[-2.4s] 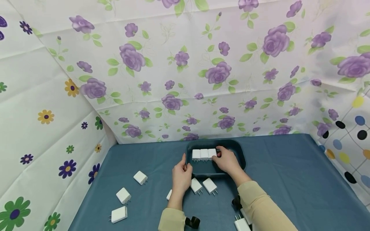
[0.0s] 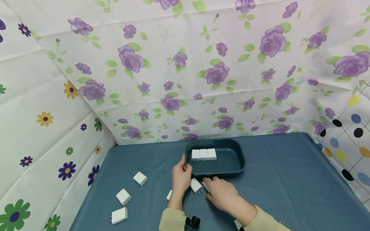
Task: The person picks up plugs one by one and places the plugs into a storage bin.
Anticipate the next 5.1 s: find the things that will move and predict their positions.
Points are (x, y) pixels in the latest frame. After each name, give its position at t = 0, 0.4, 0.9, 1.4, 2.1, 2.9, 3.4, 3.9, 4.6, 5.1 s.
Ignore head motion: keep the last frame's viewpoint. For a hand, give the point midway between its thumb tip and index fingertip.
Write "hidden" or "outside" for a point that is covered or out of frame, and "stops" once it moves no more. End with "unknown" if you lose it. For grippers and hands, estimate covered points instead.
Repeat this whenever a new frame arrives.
white plug: (206, 186) (206, 187) (207, 189) (208, 189) (221, 158) (221, 154) stops
right hand: (201, 186) (202, 188) (203, 190) (204, 188) (215, 154) (220, 152) (218, 151) (217, 151) (216, 151) (217, 146)

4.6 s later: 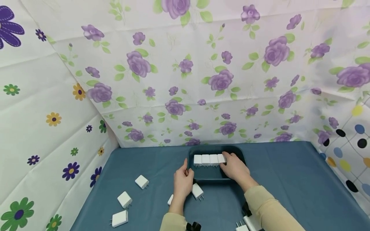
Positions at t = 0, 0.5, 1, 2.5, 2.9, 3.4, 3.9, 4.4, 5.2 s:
white plug: (252, 223) (252, 223) (252, 223) (252, 223) (253, 222) (252, 222) (255, 220) (260, 219) (262, 217)
right hand: (218, 156) (219, 152) (227, 149) (251, 214) (249, 222) (247, 224) (247, 218) (253, 215) (256, 215)

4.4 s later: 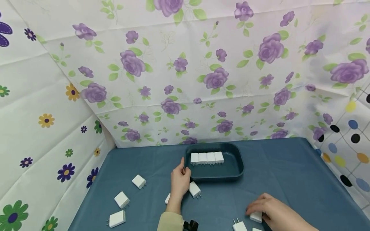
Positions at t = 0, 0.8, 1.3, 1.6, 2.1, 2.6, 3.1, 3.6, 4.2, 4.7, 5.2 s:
white plug: (256, 216) (259, 213) (260, 213) (260, 209) (243, 186) (230, 168) (227, 163) (227, 160) (226, 155) stops
right hand: (250, 212) (252, 212) (253, 215) (250, 209) (234, 181) (224, 164) (222, 160) (222, 157) stops

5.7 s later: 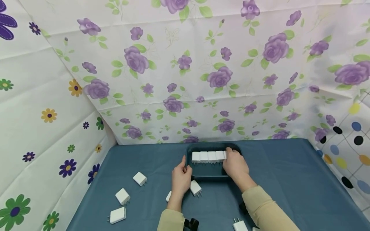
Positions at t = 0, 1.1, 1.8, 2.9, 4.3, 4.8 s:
white plug: (256, 229) (256, 229) (256, 229) (259, 219) (198, 166) (196, 167)
right hand: (223, 152) (245, 203) (246, 229) (247, 215) (193, 164) (192, 166)

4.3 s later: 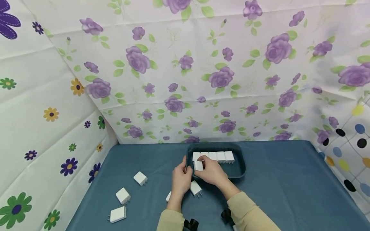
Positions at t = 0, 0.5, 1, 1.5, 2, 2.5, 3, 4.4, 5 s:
right hand: (194, 164) (193, 166) (192, 166) (194, 165) (195, 166) (194, 166) (194, 166) (197, 159) (220, 173)

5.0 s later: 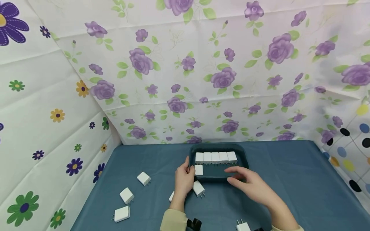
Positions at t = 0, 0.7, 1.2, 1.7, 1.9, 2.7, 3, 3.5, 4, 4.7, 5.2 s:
white plug: (243, 227) (243, 227) (240, 227) (243, 219) (243, 215) (242, 215) (241, 213) (234, 205) (218, 171) (208, 168) (209, 168)
right hand: (222, 173) (233, 224) (231, 230) (231, 209) (234, 203) (239, 214) (235, 214) (226, 202) (212, 168) (203, 165) (204, 166)

